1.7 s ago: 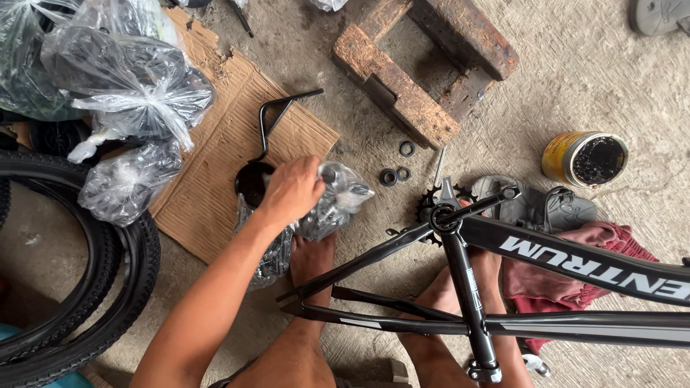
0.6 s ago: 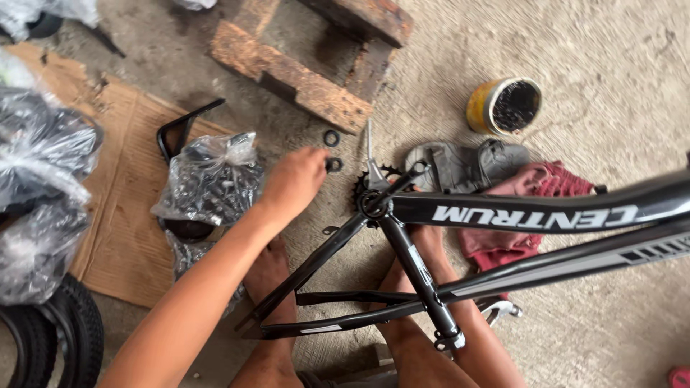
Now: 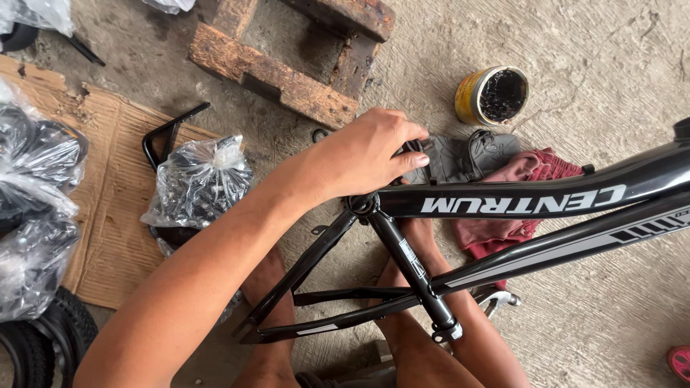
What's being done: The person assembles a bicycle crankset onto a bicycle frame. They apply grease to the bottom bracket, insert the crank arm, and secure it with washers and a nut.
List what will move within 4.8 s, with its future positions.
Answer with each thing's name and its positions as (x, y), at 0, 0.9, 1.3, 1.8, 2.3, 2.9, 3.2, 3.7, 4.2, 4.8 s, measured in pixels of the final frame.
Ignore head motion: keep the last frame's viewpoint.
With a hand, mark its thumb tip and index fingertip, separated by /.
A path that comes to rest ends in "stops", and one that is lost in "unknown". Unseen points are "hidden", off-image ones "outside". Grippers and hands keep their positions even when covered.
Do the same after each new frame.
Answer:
black threaded bearing cone ring: (413, 147) (365, 196) (357, 204) (361, 202) stops
left hand: (428, 160)/(426, 136) (380, 212)/(366, 182) (364, 225)/(350, 190) (368, 221)/(348, 192) (365, 220)/(349, 190) (363, 220)/(356, 189) (362, 221)/(354, 189) (372, 222)/(355, 186) stops

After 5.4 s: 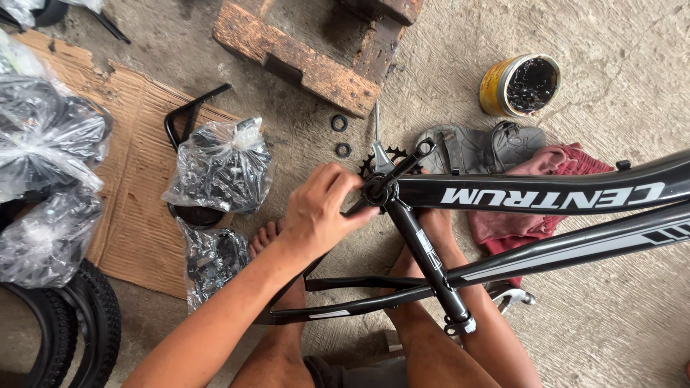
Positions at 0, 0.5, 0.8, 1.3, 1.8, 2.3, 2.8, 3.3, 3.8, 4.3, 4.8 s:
left hand: (379, 212)/(362, 177) (387, 212)/(366, 182) (390, 210)/(373, 178) (383, 223)/(358, 197) (375, 216)/(361, 185) (389, 210)/(372, 183) (385, 211)/(380, 172) (385, 211)/(374, 174) (385, 209)/(369, 151) (385, 206)/(367, 152) (391, 212)/(372, 174)

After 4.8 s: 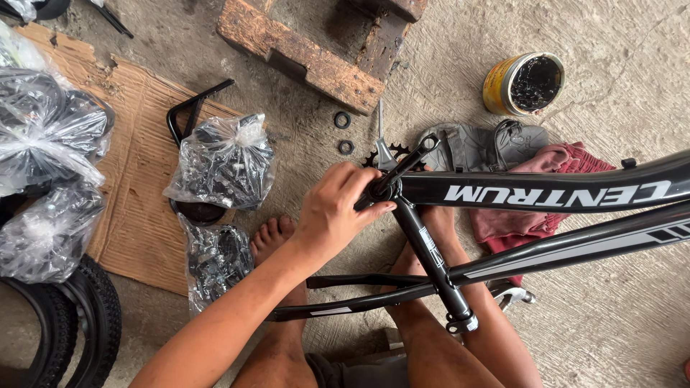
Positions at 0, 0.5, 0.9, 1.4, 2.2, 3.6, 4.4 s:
left hand: (392, 210)/(373, 171) (377, 212)/(363, 178) (397, 206)/(370, 177) (395, 212)/(367, 176) (384, 210)/(374, 174) (381, 212)/(361, 183) (392, 212)/(373, 166)

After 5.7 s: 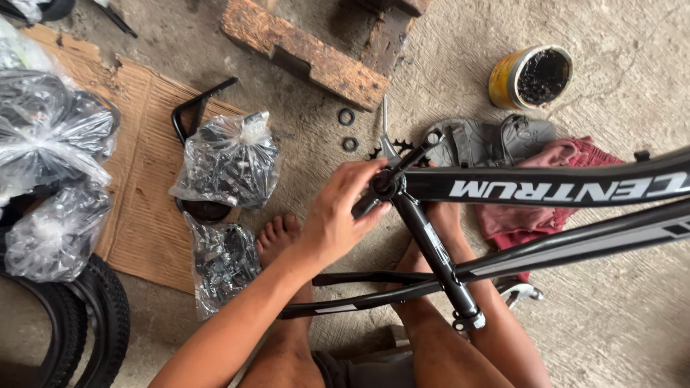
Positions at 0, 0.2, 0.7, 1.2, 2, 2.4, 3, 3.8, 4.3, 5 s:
black threaded bearing cone ring: (384, 183) (384, 184) (384, 185) (399, 184) (399, 184) (399, 184) (399, 184) (399, 184) (374, 175) (379, 182)
red cloth rag: (542, 185) (542, 185) (542, 185) (542, 185) (542, 185) (542, 185) (514, 263) (433, 181) (275, 21) (275, 21)
black Centrum bicycle frame: (477, 188) (473, 188) (473, 188) (474, 191) (471, 202) (368, 171) (376, 182) (440, 178) (451, 184) (458, 192)
black crank with chainring: (409, 160) (406, 160) (406, 160) (407, 163) (396, 176) (273, 139) (290, 154) (365, 152) (390, 151) (396, 160)
left hand: (389, 209)/(377, 175) (394, 207)/(373, 171) (384, 223)/(366, 181) (382, 223)/(360, 177) (374, 228)/(351, 226) (461, 345)/(473, 326) (513, 268)/(510, 262) unknown
right hand: (424, 187)/(421, 170) (421, 186)/(422, 166) (423, 188)/(422, 170) (421, 190)/(420, 171) (409, 188)/(406, 173) (361, 191)/(363, 167) (468, 214)/(476, 205) (394, 162)/(386, 150) (397, 172)/(388, 166) (405, 186)/(399, 176)

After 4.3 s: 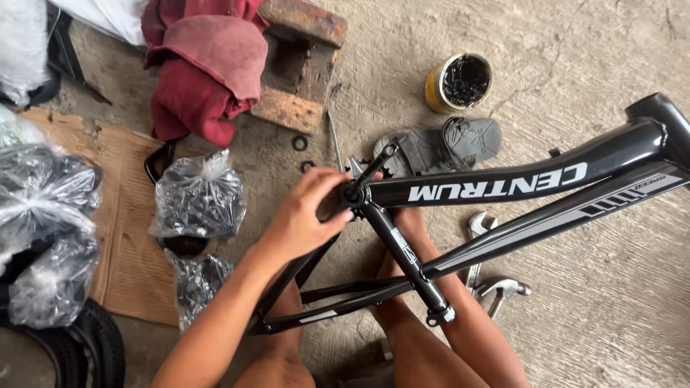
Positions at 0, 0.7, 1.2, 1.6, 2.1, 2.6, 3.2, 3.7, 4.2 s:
black threaded bearing cone ring: (354, 194) (363, 200) (363, 204) (365, 204) (365, 204) (365, 203) (362, 206) stops
black Centrum bicycle frame: (437, 192) (447, 199) (448, 203) (449, 202) (450, 203) (451, 202) (449, 205) stops
black crank with chainring: (372, 170) (381, 178) (381, 181) (383, 181) (383, 182) (384, 181) (381, 184) stops
left hand: (346, 214)/(344, 179) (372, 216)/(353, 187) (373, 220)/(351, 191) (370, 219)/(354, 190) (371, 227)/(354, 186) (375, 220)/(356, 188) (376, 219)/(355, 189) (372, 223)/(351, 194) (374, 223)/(354, 188)
right hand: (382, 190)/(374, 185) (394, 201)/(387, 193) stops

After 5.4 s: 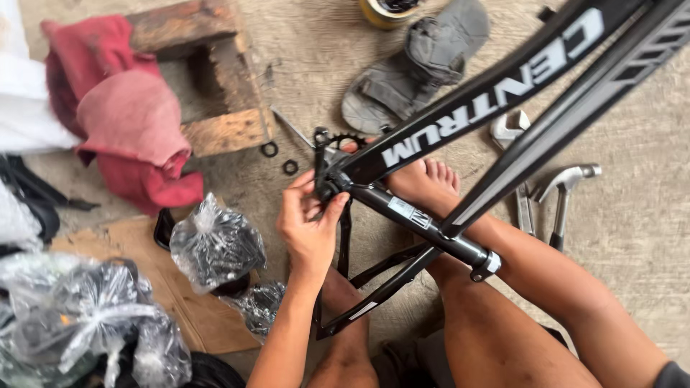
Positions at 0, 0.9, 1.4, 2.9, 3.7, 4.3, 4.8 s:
black Centrum bicycle frame: (415, 143) (408, 153) (401, 155) (410, 155) (415, 152) (411, 155) (410, 155)
black crank with chainring: (321, 162) (312, 169) (306, 174) (316, 171) (324, 164) (317, 170) (316, 170)
left hand: (342, 196)/(316, 176) (336, 200)/(313, 186) (334, 201)/(309, 184) (341, 202)/(318, 186) (349, 197)/(321, 186) (348, 200)/(313, 206) (343, 203)/(314, 193)
right hand: (374, 163)/(364, 147) (373, 174)/(365, 152) (366, 175)/(360, 153) (377, 178)/(377, 161) (377, 177)/(387, 162) (386, 182)/(398, 162) (373, 172)/(364, 152)

